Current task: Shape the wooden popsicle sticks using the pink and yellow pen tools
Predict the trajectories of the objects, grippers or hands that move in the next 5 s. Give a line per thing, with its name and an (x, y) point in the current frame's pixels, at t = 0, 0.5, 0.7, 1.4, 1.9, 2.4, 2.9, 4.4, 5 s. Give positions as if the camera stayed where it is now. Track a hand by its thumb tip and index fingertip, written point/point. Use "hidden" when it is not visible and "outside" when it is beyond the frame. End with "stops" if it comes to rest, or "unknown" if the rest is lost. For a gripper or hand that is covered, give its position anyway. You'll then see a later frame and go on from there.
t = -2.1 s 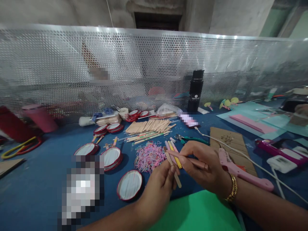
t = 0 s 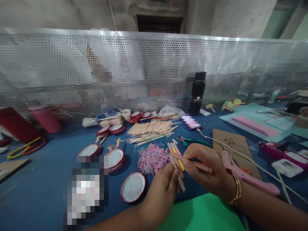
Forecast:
right hand: (185, 163)/(186, 167) (185, 161)/(186, 164) (186, 161)/(187, 165) (186, 160)/(188, 163) (187, 159)/(188, 163) (186, 160)/(187, 163) (187, 160)/(188, 163) (186, 158)/(184, 159) (184, 166)/(179, 164)

